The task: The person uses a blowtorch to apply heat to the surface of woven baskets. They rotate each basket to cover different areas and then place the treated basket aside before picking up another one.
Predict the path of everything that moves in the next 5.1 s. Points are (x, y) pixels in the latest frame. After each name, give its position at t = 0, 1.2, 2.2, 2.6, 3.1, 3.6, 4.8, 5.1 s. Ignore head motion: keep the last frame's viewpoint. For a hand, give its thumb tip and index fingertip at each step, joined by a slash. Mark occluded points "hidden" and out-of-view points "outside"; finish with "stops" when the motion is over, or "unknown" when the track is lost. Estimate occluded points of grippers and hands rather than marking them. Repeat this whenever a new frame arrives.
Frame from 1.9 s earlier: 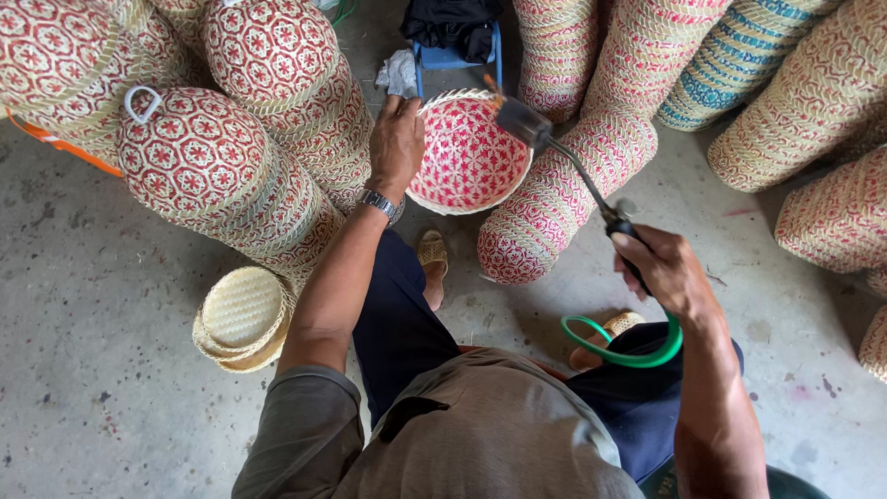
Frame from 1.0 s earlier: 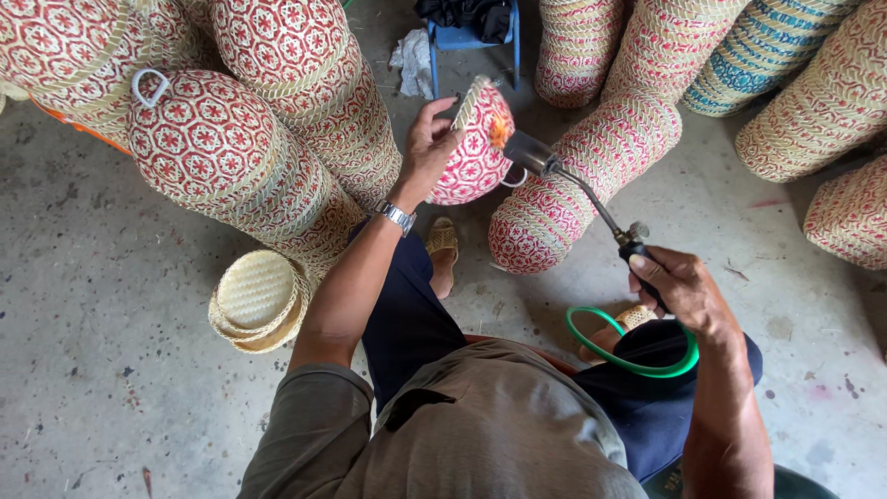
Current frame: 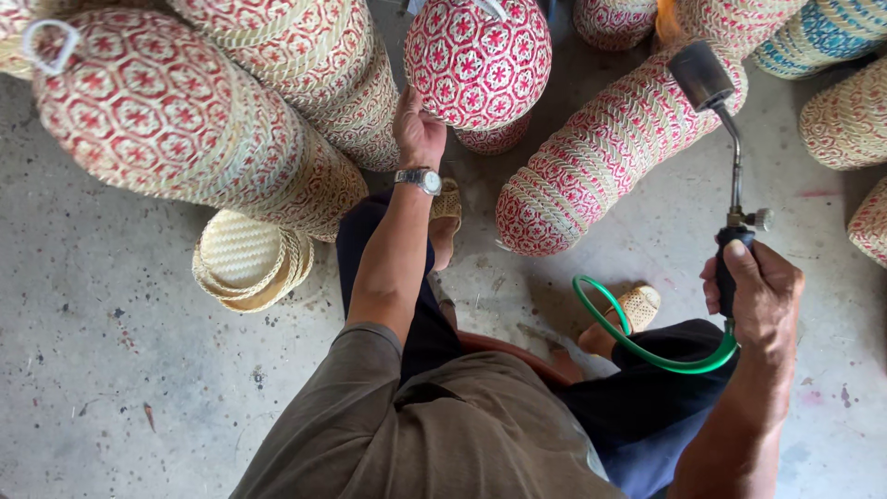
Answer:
gas blowtorch with green hose: (736, 187) (724, 148) (754, 154) (786, 182) (783, 191) (766, 195) (708, 201) (699, 214)
red patterned woven basket: (477, 58) (483, 80) (502, 102) stops
red patterned woven basket: hidden hidden hidden hidden (533, 207) (509, 255) (596, 245) (584, 246)
red patterned woven basket: (536, 219) (536, 219) (536, 219) (536, 219) (529, 218) (514, 271) (613, 269) (605, 274)
left hand: (409, 85)/(411, 77) (462, 85)/(462, 80) (494, 232)/(493, 248) (485, 220)/(477, 231) (524, 204)/(491, 178) (515, 278)/(507, 273) (622, 225)/(622, 242) (622, 238)/(623, 242)
right hand: (733, 242)/(716, 249) (718, 206)/(704, 206) (734, 213)/(725, 231) (759, 240)/(752, 250) (753, 250)/(748, 266) (736, 249)/(730, 270) (626, 240)/(686, 253) (633, 244)/(671, 263)

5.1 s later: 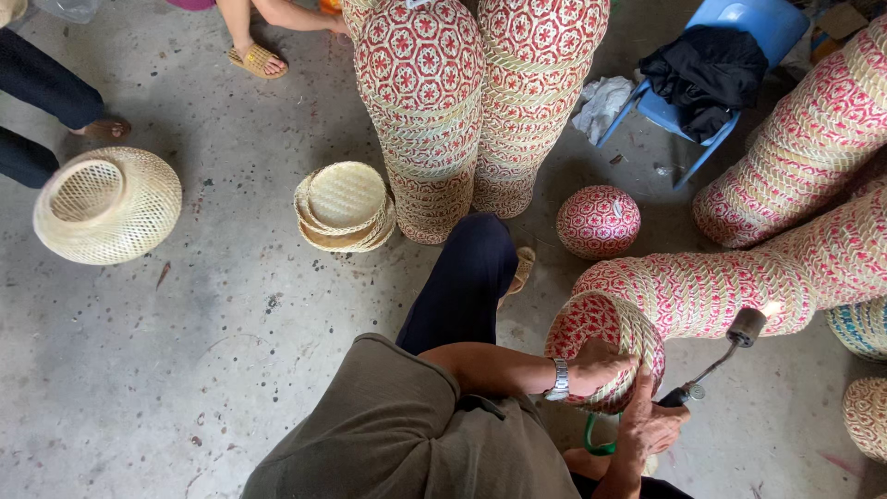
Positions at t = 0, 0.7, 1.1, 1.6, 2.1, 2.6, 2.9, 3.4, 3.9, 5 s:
gas blowtorch with green hose: (707, 371) (725, 386) (770, 343) (689, 318) (686, 330) (734, 354) (714, 366) (712, 361) (702, 361) (730, 360)
red patterned woven basket: (600, 349) (619, 287) (642, 291) (597, 308) (580, 330) (594, 256) (599, 249) (591, 213) (590, 191) (616, 196)
red patterned woven basket: hidden hidden hidden (582, 320) (565, 338) (588, 398) stops
left hand: (635, 358)/(634, 364) (617, 294)/(620, 287) (626, 292)/(621, 306) (632, 312)/(638, 311) (632, 331)/(632, 354) (570, 278)/(572, 285) (580, 218)/(581, 224) (547, 156)/(537, 179) (522, 150)/(543, 155) (565, 144)/(567, 164)
right hand: (642, 365)/(666, 407) (662, 391)/(689, 405) (690, 369)/(714, 393) (634, 329)/(678, 339) (627, 334)/(673, 357) (679, 362)/(686, 384) (702, 410)/(687, 434) (710, 422)/(703, 451) (700, 418)/(692, 448) (729, 417)/(716, 448)

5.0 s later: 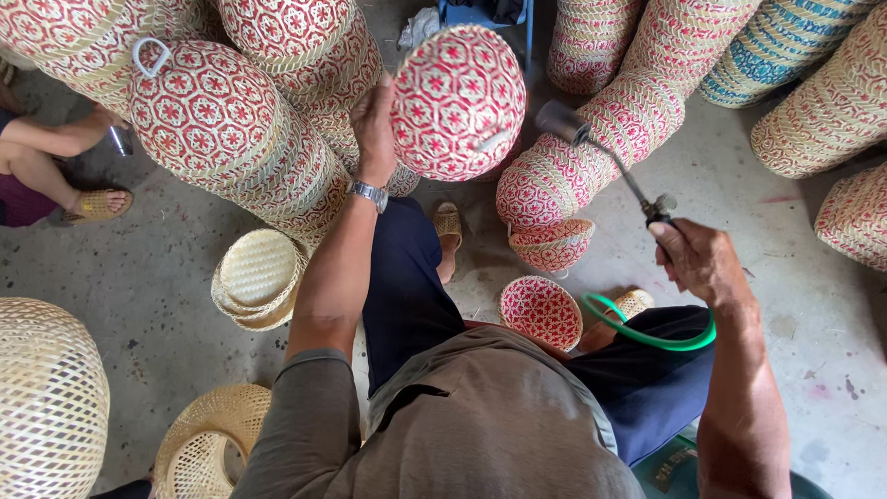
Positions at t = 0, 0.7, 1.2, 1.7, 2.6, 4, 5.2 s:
gas blowtorch with green hose: (631, 182) (633, 166) (624, 166) (586, 200) (608, 177) (631, 134) (543, 198)
red patterned woven basket: (457, 104) (473, 123) (463, 125) (459, 104) (475, 91) (511, 141) (516, 144)
left hand: (380, 87)/(396, 104) (438, 113)/(439, 131) (403, 121)/(417, 135) (399, 123)/(415, 104) (430, 98)/(444, 96) (529, 221)/(532, 205) (467, 188)/(468, 168)
right hand: (656, 228)/(662, 259) (648, 211)/(659, 224) (660, 209)/(670, 240) (622, 240)/(632, 263) (644, 221)/(653, 241) (596, 194)/(619, 204) (569, 241)/(579, 241)

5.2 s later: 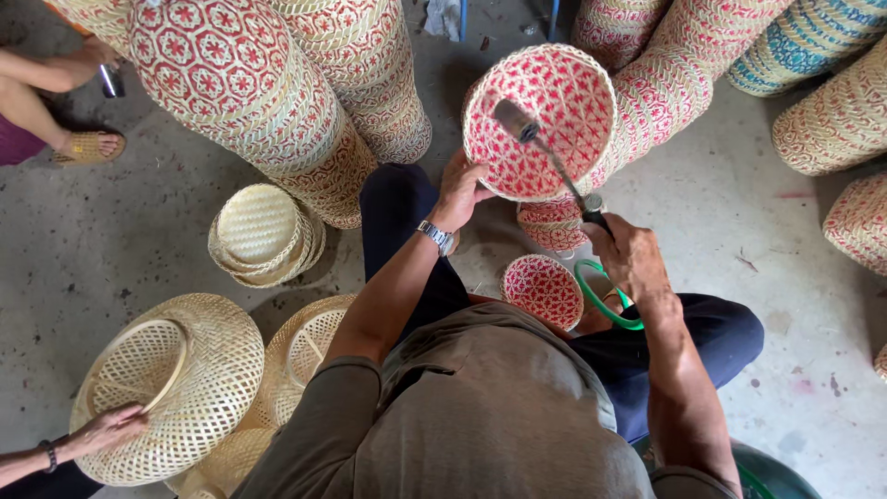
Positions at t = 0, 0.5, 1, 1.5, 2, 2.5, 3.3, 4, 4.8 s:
gas blowtorch with green hose: (565, 180) (585, 187) (619, 169) (638, 162) (619, 162) (696, 133) (675, 123) (606, 187) (660, 171)
red patterned woven basket: (541, 122) (493, 86) (484, 84) (505, 95) (533, 108) (543, 135) (563, 147) (533, 99) (495, 107)
left hand: (486, 164)/(487, 144) (461, 153)/(446, 128) (459, 154)/(442, 132) (466, 152)/(461, 133) (481, 150)/(484, 137) (483, 160)/(489, 158) (541, 230)/(547, 215) (490, 186)/(489, 173) (453, 117)/(462, 110)
right hand: (588, 226)/(598, 227) (601, 237)/(615, 240) (632, 232)/(640, 237) (655, 217)/(662, 227) (620, 208)/(638, 213) (671, 193)/(679, 206) (649, 176)/(659, 195) (636, 230)/(653, 241) (697, 227)/(701, 259)

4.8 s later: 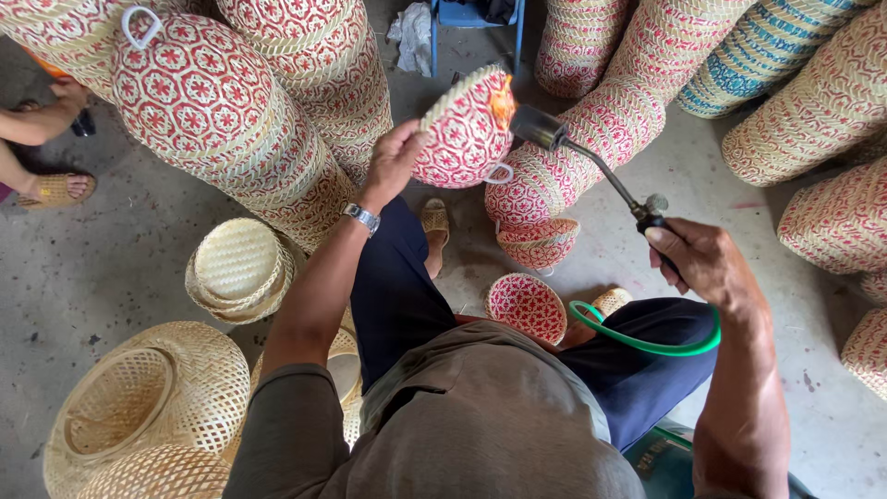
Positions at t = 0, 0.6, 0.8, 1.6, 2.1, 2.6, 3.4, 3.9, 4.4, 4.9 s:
gas blowtorch with green hose: (615, 182) (579, 177) (645, 141) (673, 144) (684, 175) (672, 179) (633, 179) (619, 191) stops
red patterned woven basket: (463, 129) (452, 113) (451, 90) (493, 144) stops
red patterned woven basket: (538, 244) (538, 244) (538, 244) (538, 244) (527, 239) (507, 240) (458, 125) (451, 110) (448, 112) (445, 95)
left hand: (424, 139)/(432, 132) (401, 136)/(409, 126) (394, 129)/(402, 119) (491, 235)/(485, 240) (532, 275)/(536, 258) (480, 230)/(482, 227) (376, 94)/(394, 103) (371, 87)/(388, 90) (366, 100)/(387, 93) (370, 109)/(393, 98)
right hand: (652, 231)/(659, 261) (607, 221)/(610, 244) (651, 190)/(645, 216) (675, 182)/(661, 198) (686, 210)/(679, 233) (681, 217)/(675, 246) (664, 233)/(667, 263) (653, 244)/(661, 270) (647, 245)/(653, 268) (643, 247)/(646, 273)

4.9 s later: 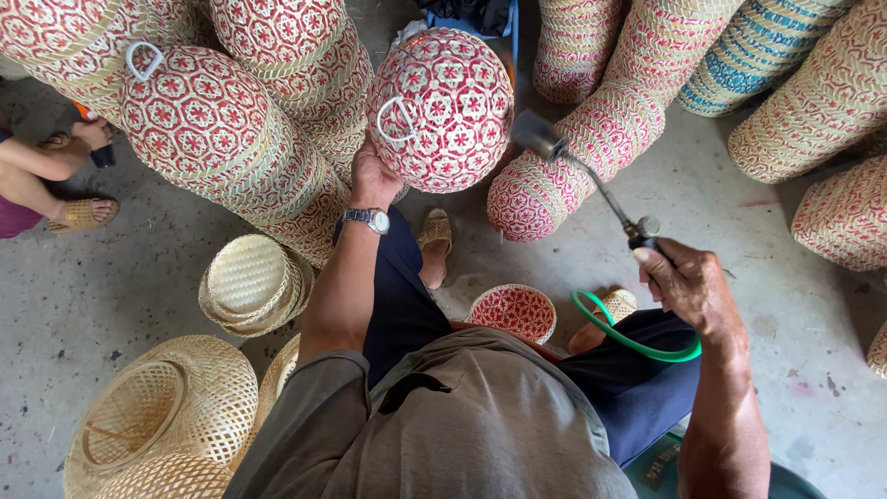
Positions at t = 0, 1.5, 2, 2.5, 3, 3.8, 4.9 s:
gas blowtorch with green hose: (610, 201) (628, 181) (584, 193) (571, 217) (606, 176) (596, 178) (619, 143)
red patterned woven basket: (441, 111) (464, 104) (466, 113) (443, 109) (451, 103) (412, 70) (496, 137)
left hand: (370, 130)/(391, 118) (398, 110)/(406, 119) (431, 130)/(440, 122) (405, 119)/(409, 114) (411, 122)/(417, 113) (434, 163)/(443, 143) (505, 219)/(511, 206)
right hand: (638, 249)/(643, 273) (656, 233)/(660, 262) (616, 237)/(623, 241) (601, 256)/(606, 256) (633, 227)/(640, 252) (622, 229)/(631, 224) (586, 197)/(602, 208)

